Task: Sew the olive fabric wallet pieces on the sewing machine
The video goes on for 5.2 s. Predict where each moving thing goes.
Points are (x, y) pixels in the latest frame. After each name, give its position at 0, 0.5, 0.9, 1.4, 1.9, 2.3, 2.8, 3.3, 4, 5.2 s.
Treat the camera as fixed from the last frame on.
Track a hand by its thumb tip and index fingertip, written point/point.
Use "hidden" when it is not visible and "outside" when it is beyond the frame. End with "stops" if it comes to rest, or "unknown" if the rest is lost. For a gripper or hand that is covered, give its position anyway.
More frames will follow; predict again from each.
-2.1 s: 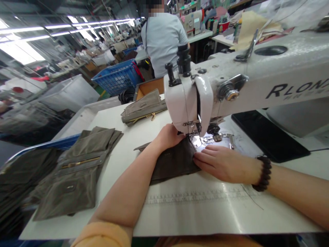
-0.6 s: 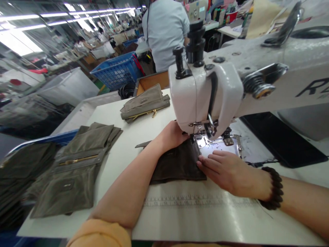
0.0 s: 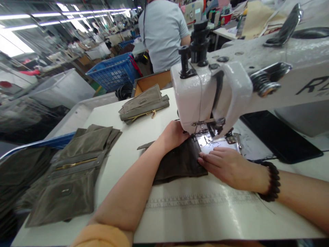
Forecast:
olive fabric wallet piece with zipper: (177, 161) (177, 164) (177, 159) (175, 151) (169, 148) stops
metal swing-out seam guide: (239, 143) (239, 143) (239, 143) (239, 143) (239, 154) (241, 158) (210, 141) (211, 144) stops
right hand: (209, 166)/(199, 162) (210, 170)/(198, 164) (207, 164)/(198, 160) (204, 156)/(195, 152) (239, 160)/(240, 153) (241, 165)/(244, 164) (204, 145)/(212, 144) (208, 162)/(207, 160) (208, 170)/(214, 171) (212, 174)/(216, 172)

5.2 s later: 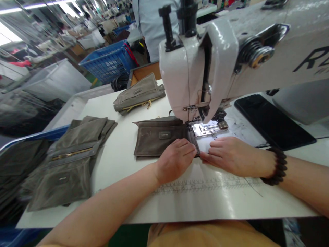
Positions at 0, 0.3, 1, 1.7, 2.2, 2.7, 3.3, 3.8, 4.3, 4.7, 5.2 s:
olive fabric wallet piece with zipper: (164, 139) (163, 136) (163, 131) (163, 132) (163, 128) (162, 122) (161, 123) (159, 132) (180, 173) (182, 172) (180, 170)
left hand: (197, 155)/(195, 157) (194, 156)/(193, 156) (192, 148)/(195, 148) (193, 149)/(195, 149) (190, 146)/(193, 144) (189, 134)/(190, 133) (188, 130)/(189, 132) (170, 129)/(175, 123) (188, 156)/(186, 148) (191, 159)/(196, 146) (206, 202)/(200, 166)
right hand: (205, 161)/(209, 160) (203, 159)/(198, 152) (203, 148)/(200, 147) (201, 150)/(202, 151) (206, 149)/(197, 144) (204, 145)/(196, 142) (204, 144)/(197, 142) (205, 145)/(197, 143) (206, 156)/(201, 156) (209, 168)/(204, 167) (213, 181)/(205, 176)

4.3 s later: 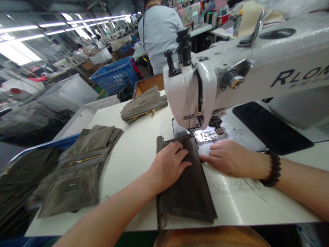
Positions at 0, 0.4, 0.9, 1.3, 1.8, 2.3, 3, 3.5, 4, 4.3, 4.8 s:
olive fabric wallet piece with zipper: (184, 178) (186, 177) (184, 175) (183, 178) (182, 181) (181, 183) (183, 173) (181, 159) (177, 144) (175, 137) (172, 125)
left hand: (191, 161)/(189, 154) (194, 164)/(198, 152) (210, 207)/(203, 171) (187, 204)/(194, 200) (206, 226)/(213, 222) (206, 229)/(210, 220) (205, 233)/(212, 209) (201, 202)/(206, 188) (192, 175)/(197, 167) (188, 161)/(193, 156) (185, 148)/(190, 141)
right hand: (208, 161)/(204, 161) (211, 173)/(207, 172) (216, 186)/(208, 181) (226, 225)/(216, 215) (232, 243)/(221, 237) (228, 231)/(222, 229) (229, 226)/(222, 225) (224, 198)/(211, 198) (215, 177)/(206, 175) (205, 163)/(201, 163) (197, 155)/(194, 145)

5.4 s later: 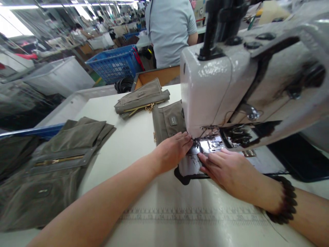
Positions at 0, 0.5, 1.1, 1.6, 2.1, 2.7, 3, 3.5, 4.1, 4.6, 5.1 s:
olive fabric wallet piece with zipper: (173, 125) (165, 167) (174, 178) (173, 174) (173, 172) (170, 172) (169, 161) (168, 149) stops
left hand: (187, 149)/(191, 145) (197, 179)/(201, 174) (201, 182)/(203, 167) (208, 197)/(201, 164) (201, 192)/(202, 174) (198, 193)/(204, 179) (195, 177)/(201, 166) (191, 160)/(197, 155) (189, 159)/(198, 154) (192, 163)/(194, 161) (197, 162)/(196, 160)
right hand: (203, 168)/(199, 159) (211, 175)/(203, 164) (215, 181)/(211, 178) (220, 171)/(205, 169) (223, 183)/(211, 171) (229, 194)/(215, 188) (223, 177)/(213, 175) (219, 160)/(207, 153) (220, 166)/(221, 166) (218, 161)/(207, 158) (223, 161)/(211, 163)

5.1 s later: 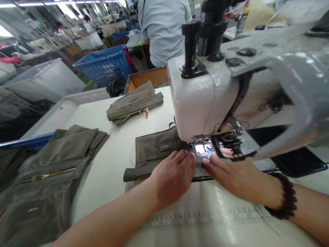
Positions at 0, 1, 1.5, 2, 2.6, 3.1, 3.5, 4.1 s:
olive fabric wallet piece with zipper: (163, 155) (165, 152) (164, 154) (163, 151) (164, 147) (164, 146) (163, 146) (163, 149)
left hand: (193, 167)/(193, 164) (190, 162)/(191, 159) (189, 166)/(191, 160) (189, 160)/(190, 157) (189, 157)/(189, 155) (188, 156)/(189, 154) (188, 156)/(188, 154) (188, 159)/(189, 157)
right hand: (217, 165)/(207, 166) (214, 163)/(206, 165) (218, 166)/(207, 167) (213, 157)/(203, 157) (212, 155)/(198, 154) (211, 153)/(200, 154) (212, 153)/(198, 153) (211, 157)/(200, 156)

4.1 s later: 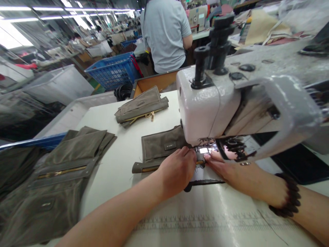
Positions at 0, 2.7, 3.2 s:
olive fabric wallet piece with zipper: (168, 151) (111, 208) (118, 197)
left hand: (193, 162)/(193, 160) (115, 200)/(122, 189) (129, 183)/(129, 169)

